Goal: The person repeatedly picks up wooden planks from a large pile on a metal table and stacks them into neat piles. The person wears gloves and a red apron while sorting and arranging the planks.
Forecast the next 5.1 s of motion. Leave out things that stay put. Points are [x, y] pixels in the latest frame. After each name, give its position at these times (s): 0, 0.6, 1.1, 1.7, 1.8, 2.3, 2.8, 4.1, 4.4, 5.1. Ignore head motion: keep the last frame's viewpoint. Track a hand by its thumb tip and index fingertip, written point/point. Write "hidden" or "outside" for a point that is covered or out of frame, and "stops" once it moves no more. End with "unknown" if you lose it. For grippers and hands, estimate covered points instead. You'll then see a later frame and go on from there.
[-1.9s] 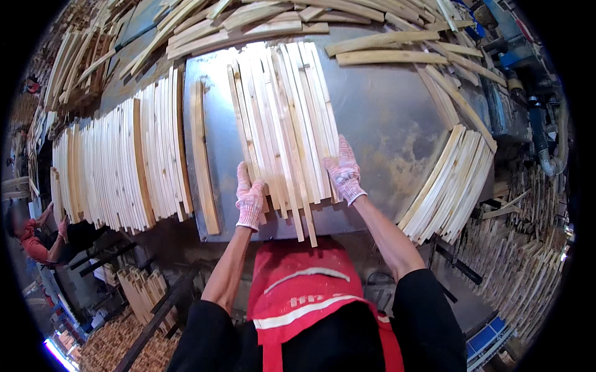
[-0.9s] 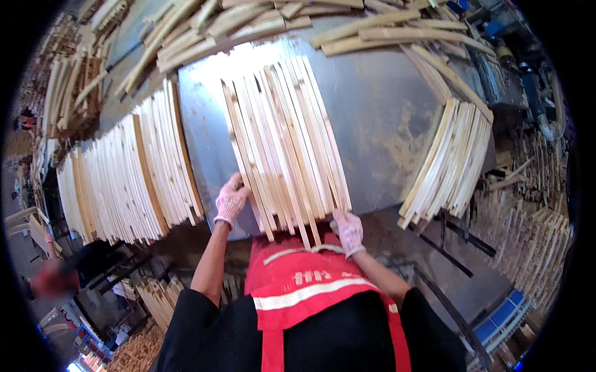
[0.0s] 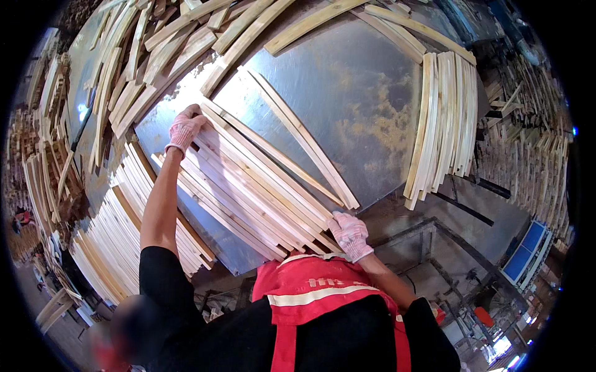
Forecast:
bundle of pale wooden planks: [253, 191] [236, 192] [239, 197] [260, 217] [260, 217] [228, 208] [233, 189] [103, 273] [115, 269] [118, 266]
few tan wooden planks: [275, 158] [270, 153] [292, 140] [245, 144] [274, 144] [411, 127] hidden hidden hidden hidden
pair of pale planks: [305, 138] [305, 138] [305, 138] [305, 138] [305, 138] [305, 138] [258, 159] [88, 278] hidden hidden
left hand: [202, 118]/[200, 117] [189, 140]/[181, 128] [211, 156]/[209, 140] [187, 92]/[176, 88] [221, 72]/[221, 66] [246, 216]/[218, 213] [254, 207]/[226, 213] [120, 272]/[113, 270] [117, 272]/[115, 268] [115, 280]/[109, 280]
right hand: [328, 222]/[336, 218] [314, 211]/[316, 193] [325, 193]/[328, 174] [304, 215]/[309, 176] [310, 220]/[320, 176] [401, 167]/[419, 151] [300, 167]/[302, 136] [128, 260]/[121, 235] [131, 274]/[127, 251] [156, 230]/[147, 205]

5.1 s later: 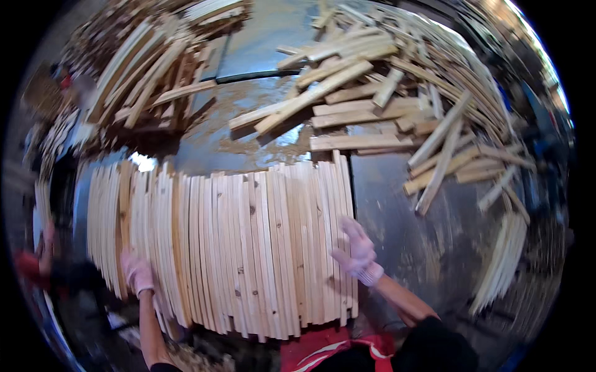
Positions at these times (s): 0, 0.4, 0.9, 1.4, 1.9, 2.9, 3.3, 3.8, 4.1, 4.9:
bundle of pale wooden planks: [160, 244] [170, 239] [140, 237] [115, 231] hidden hidden hidden hidden hidden hidden
long row of aligned planks: [237, 246] [234, 230] [190, 231] [164, 231] [150, 226] stops
pale wooden plank: hidden hidden hidden hidden hidden [394, 154] [428, 158] [323, 233] [297, 252] [301, 253]
golden wooden plank: hidden hidden hidden hidden hidden [434, 241] [446, 223] [415, 178] [389, 211] [318, 248]
brown wooden planks: hidden hidden hidden hidden hidden [420, 181] [400, 183] [400, 183] [400, 183] [407, 175]
light wooden plank: hidden hidden hidden hidden hidden [478, 147] [478, 147] [478, 147] [478, 147] [442, 141]
left hand: [138, 251]/[127, 244] [363, 240]/[359, 234] [329, 243]/[325, 239] [270, 234]/[262, 235] [233, 230]/[224, 230] [374, 219]/[364, 202] [401, 199]/[389, 185] [344, 268]/[333, 252] [321, 288]/[303, 276] [382, 205]/[376, 187]
right hand: [325, 260]/[335, 227] [335, 287]/[346, 258] [304, 280]/[316, 250] [236, 292]/[243, 261] [206, 288]/[205, 263] [438, 278]/[447, 259] [460, 254]/[466, 239] [425, 226]/[431, 205] [391, 247]/[395, 219] [436, 188]/[441, 176]

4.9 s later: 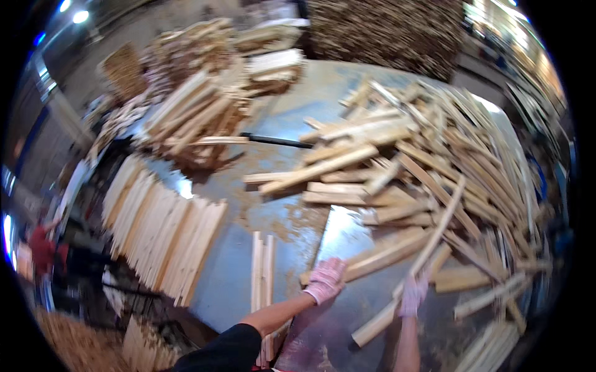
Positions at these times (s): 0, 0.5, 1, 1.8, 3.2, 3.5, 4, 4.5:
brown wooden planks: [377, 258] [340, 262] [277, 302] hidden hidden hidden hidden hidden
light wooden plank: [440, 228] [432, 260] [429, 275] hidden hidden hidden hidden hidden
small batch of aligned planks: hidden hidden [266, 303] [271, 305] [263, 297] [271, 300] [276, 313] [271, 297]
handful of wooden planks: hidden hidden hidden [442, 269] [345, 277] [287, 293] hidden hidden
wide tan wooden plank: hidden hidden hidden hidden hidden hidden outside [468, 352]
left hand: [343, 279]/[343, 262] [292, 293]/[291, 269] [248, 337]/[250, 322] [259, 290]/[243, 275] [318, 345]/[312, 317] [254, 319]/[242, 301] [270, 320]/[266, 300] [447, 320]/[458, 295]
right hand: [409, 276]/[422, 264] [399, 316]/[417, 305] [397, 331]/[424, 323] [313, 325]/[322, 315] [319, 332]/[344, 313] [293, 336]/[306, 316] [296, 339]/[309, 323] [450, 353]/[456, 347]

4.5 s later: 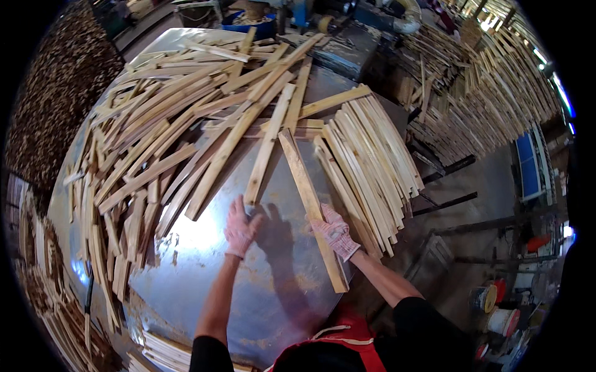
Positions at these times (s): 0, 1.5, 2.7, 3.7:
knotty pale plank: [268, 141] [126, 219] outside hidden
left hand: [260, 219]/[237, 199] [147, 265]/[137, 268] outside [152, 325]/[138, 318]
right hand: [308, 222]/[309, 208] [210, 214]/[196, 200] [199, 278]/[179, 270] [198, 243]/[194, 241]

